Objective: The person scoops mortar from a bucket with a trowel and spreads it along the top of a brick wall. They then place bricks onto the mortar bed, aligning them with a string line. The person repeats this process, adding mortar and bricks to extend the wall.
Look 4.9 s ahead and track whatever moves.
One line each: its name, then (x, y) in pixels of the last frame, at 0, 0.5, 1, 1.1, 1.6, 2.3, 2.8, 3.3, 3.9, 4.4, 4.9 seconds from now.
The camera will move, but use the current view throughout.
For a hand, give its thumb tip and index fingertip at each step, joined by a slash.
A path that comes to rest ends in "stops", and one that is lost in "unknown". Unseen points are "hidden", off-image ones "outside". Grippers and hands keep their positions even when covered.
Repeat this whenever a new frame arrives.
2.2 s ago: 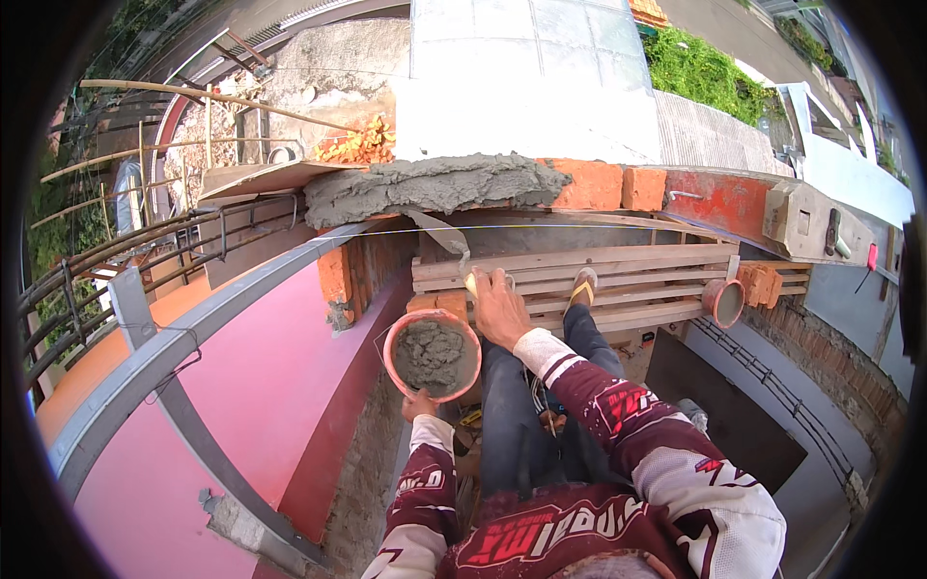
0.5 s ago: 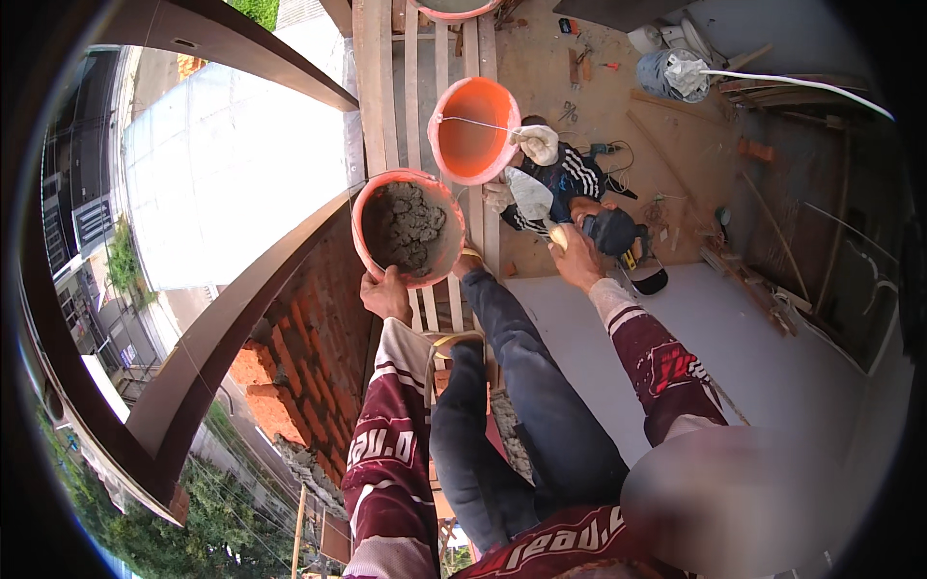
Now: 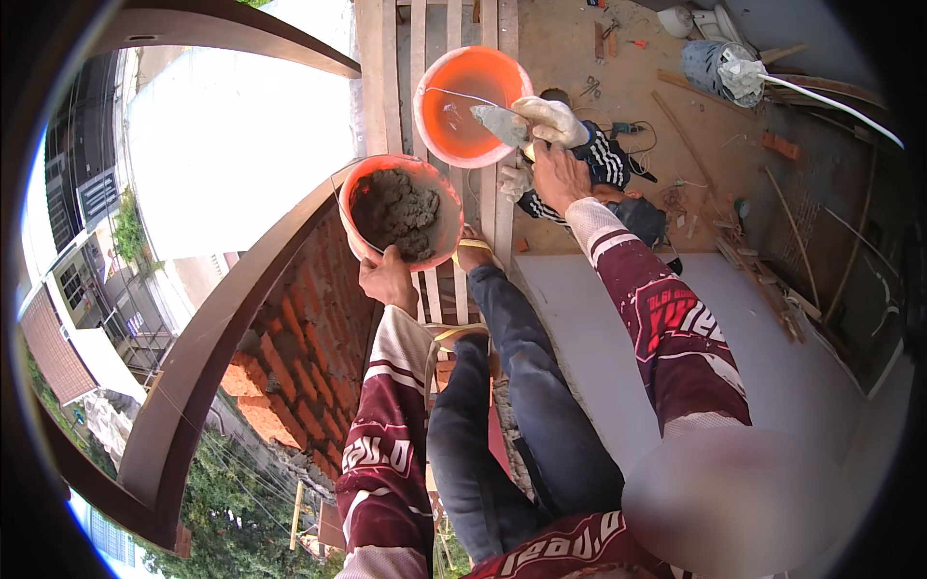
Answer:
orange bucket of mortar: (401, 213) (412, 206) (408, 203) (409, 202) (408, 202) (407, 200) (407, 209) (411, 221) (411, 212) (415, 207) (419, 208)
metal trowel with wooden handle: (514, 136) (505, 114) (491, 160) (495, 152) (493, 143) (495, 127) (448, 165) (443, 203) (441, 206) (502, 91) (444, 175)
left hand: (391, 248)/(389, 259) (399, 244)/(396, 254) (401, 241)/(398, 249) (404, 238)/(399, 249) (408, 241)/(403, 250) (408, 226)/(410, 246) (401, 246)/(401, 254) (412, 257)/(413, 262) (410, 255)/(410, 261) stops
right hand: (540, 160)/(543, 145) (530, 123)/(530, 116) (542, 166)/(524, 152) (546, 159)/(530, 146) (544, 153)/(524, 136) (538, 137)/(526, 122) (487, 175)/(477, 158) (462, 204)/(461, 198) (491, 230)/(469, 208) (521, 106)/(525, 96) (487, 194)/(474, 170)

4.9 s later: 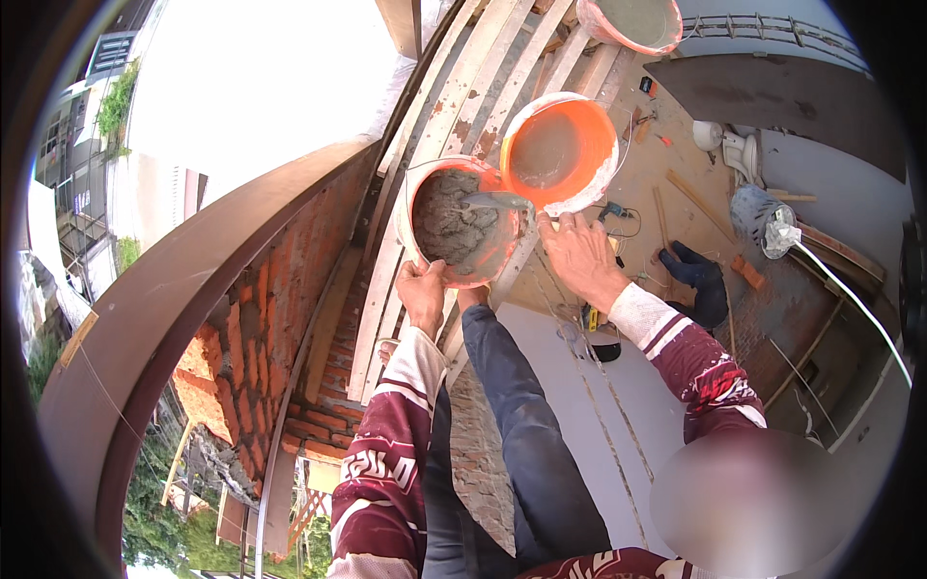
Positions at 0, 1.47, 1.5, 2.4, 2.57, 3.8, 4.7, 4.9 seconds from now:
orange bucket of mortar: (461, 221) (447, 221) (447, 221) (451, 235) (445, 238) (436, 232) (438, 229) (442, 227)
metal trowel with wooden handle: (516, 204) (446, 209) (445, 218) (491, 266) (462, 285) (465, 230) (423, 222) (442, 247)
left hand: (436, 260)/(431, 267) (421, 267)/(417, 276) (420, 265)/(418, 273) (419, 268)/(419, 269) (412, 272)/(411, 276) (407, 266)/(404, 265) stops
right hand: (550, 242)/(546, 214) (448, 242)/(455, 232) (452, 248)/(455, 232) (502, 274)/(507, 269) (474, 296)/(479, 285) (470, 243)/(480, 233) (455, 255)/(449, 234) (477, 279)/(467, 253)

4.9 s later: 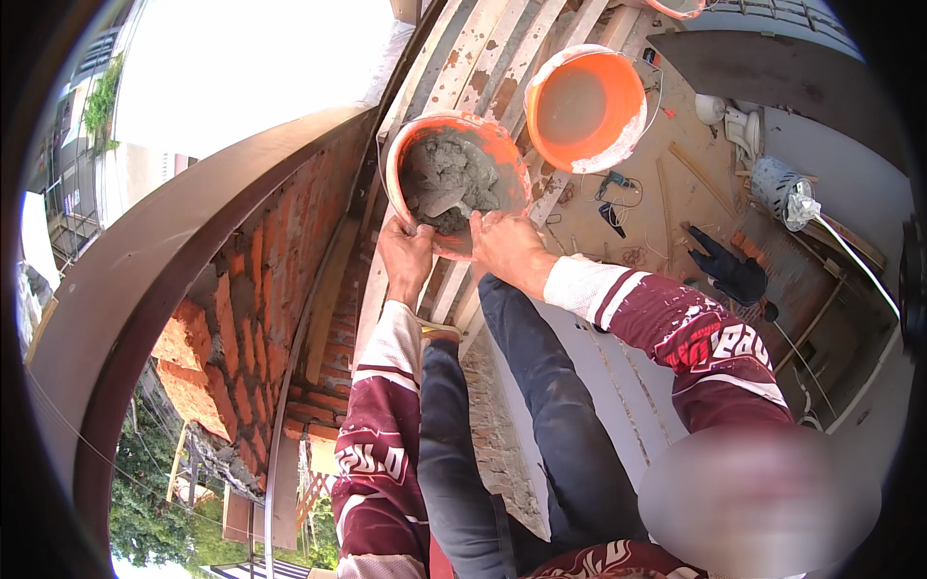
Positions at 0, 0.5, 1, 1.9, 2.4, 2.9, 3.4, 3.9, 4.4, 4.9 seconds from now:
orange bucket of mortar: (458, 184) (462, 191) (458, 196) (462, 192) (458, 199) (460, 202) (447, 205) (462, 196) stops
metal trowel with wooden handle: (458, 206) (495, 183) (473, 231) (484, 184) (484, 197) (501, 230) (454, 235) (476, 209) (493, 172) (483, 199)
left hand: (423, 227)/(419, 232) (435, 233)/(425, 239) (427, 240)/(422, 239) (430, 232)/(419, 234) (428, 236)/(418, 239) (433, 238)/(431, 235) (414, 248)/(413, 238) (438, 241)/(430, 248) stops
right hand: (497, 241)/(486, 212) (506, 194)/(512, 182) (486, 252)/(489, 237) (496, 201)/(505, 189) (522, 231)/(520, 209) (513, 248)/(516, 235) (464, 247)/(466, 258) (487, 230)/(499, 227) (509, 203)/(510, 188) (513, 226)/(510, 205)

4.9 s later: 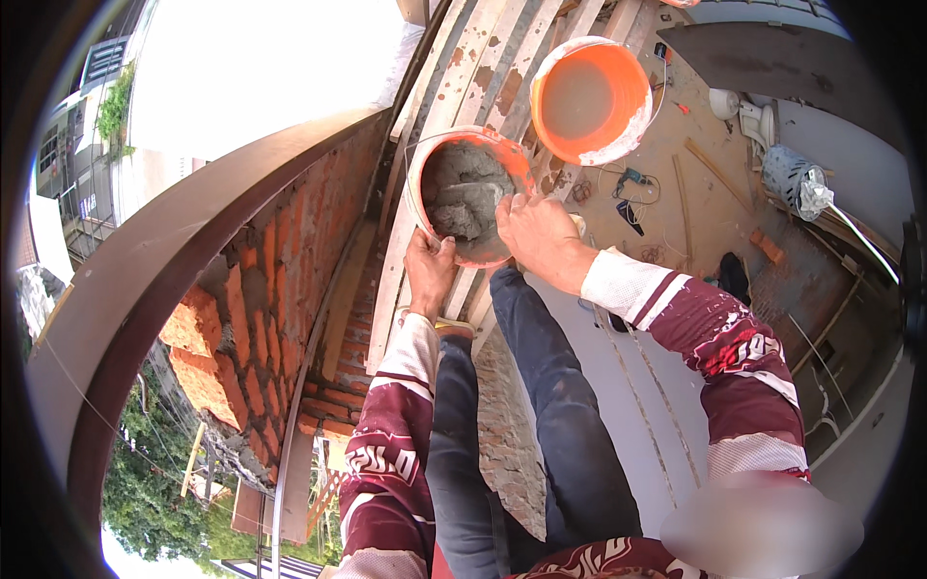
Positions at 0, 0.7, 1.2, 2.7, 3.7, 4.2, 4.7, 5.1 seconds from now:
metal trowel with wooden handle: (491, 193) (492, 248) (476, 236) (494, 192) (462, 226) (480, 206) (467, 172) (500, 169)
left hand: (446, 239)/(439, 246) (430, 239)/(425, 241) (426, 246)/(422, 240) (452, 234)/(437, 242) (426, 249)/(423, 246) (445, 243)/(435, 246) stops
right hand: (522, 219)/(518, 199) (504, 262)/(504, 250) (490, 235)/(483, 254) (513, 206)/(517, 206) (469, 219)/(460, 243) (483, 215)/(498, 225) (486, 206)/(491, 202) (522, 208)/(523, 193)

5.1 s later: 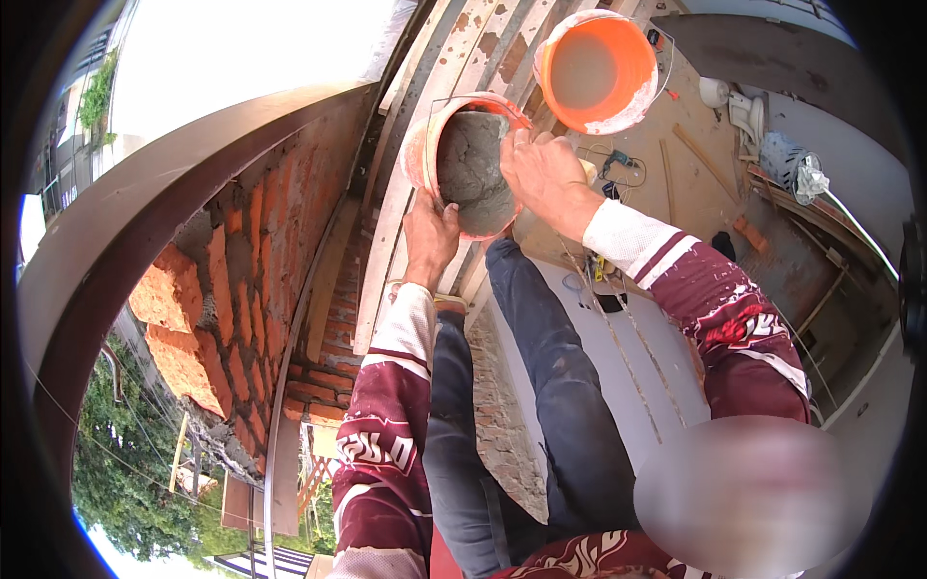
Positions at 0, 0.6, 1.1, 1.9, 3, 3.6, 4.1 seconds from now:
metal trowel with wooden handle: (504, 133) (484, 216) (466, 207) (474, 177) (503, 196) (469, 194) (474, 181)
left hand: (449, 206)/(437, 204) (433, 210)/(423, 216) (418, 204)/(414, 202) (437, 206)/(425, 213) (441, 201)/(433, 210) (428, 204)/(422, 213) (436, 205)/(430, 214)
right hand: (526, 173)/(527, 159) (494, 226)/(499, 220) (462, 224)/(473, 226) (482, 186)/(494, 201) (518, 211)/(520, 203) (481, 193)/(472, 212) (478, 185)/(490, 193)

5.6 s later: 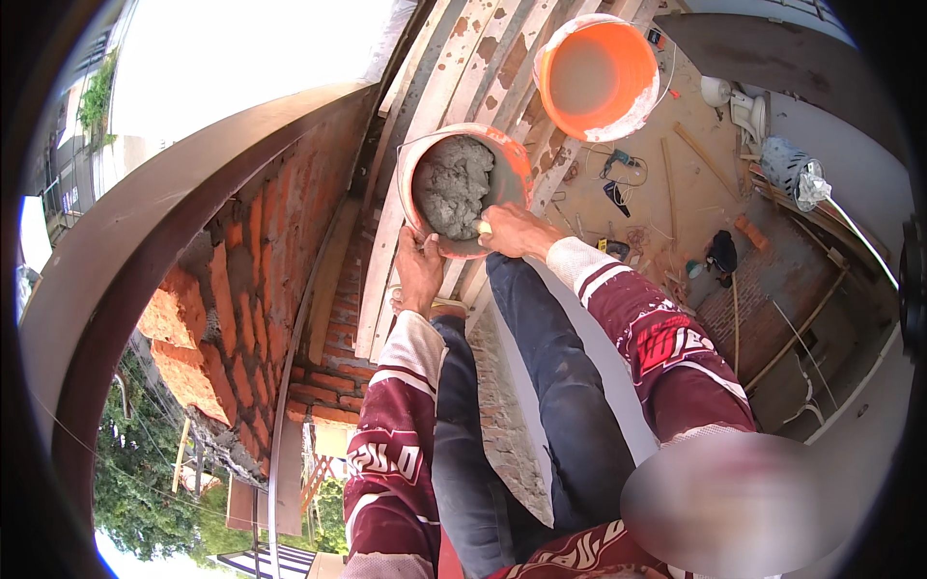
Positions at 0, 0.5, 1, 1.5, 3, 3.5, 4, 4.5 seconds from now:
orange bucket of mortar: (465, 190) (462, 180) (466, 176) (409, 297) (362, 489) (359, 495) (375, 494) (378, 490)
metal trowel with wooden handle: (479, 226) (485, 220) (481, 209) (472, 240) (460, 479) (395, 411) (431, 470) (467, 470)
left hand: (432, 232)/(424, 241) (429, 220)/(420, 229) (434, 209)/(425, 224) (399, 340)/(390, 358) (370, 496)/(368, 506) (382, 504)/(384, 519) (397, 510)/(399, 518) (388, 500)/(390, 510)
right hand: (488, 237)/(495, 229) (510, 212)/(496, 238) (493, 217)/(504, 220) (515, 282)/(513, 258) (468, 492)/(462, 464) (455, 441)/(431, 406) (479, 478)/(433, 463) (481, 487)/(481, 461)

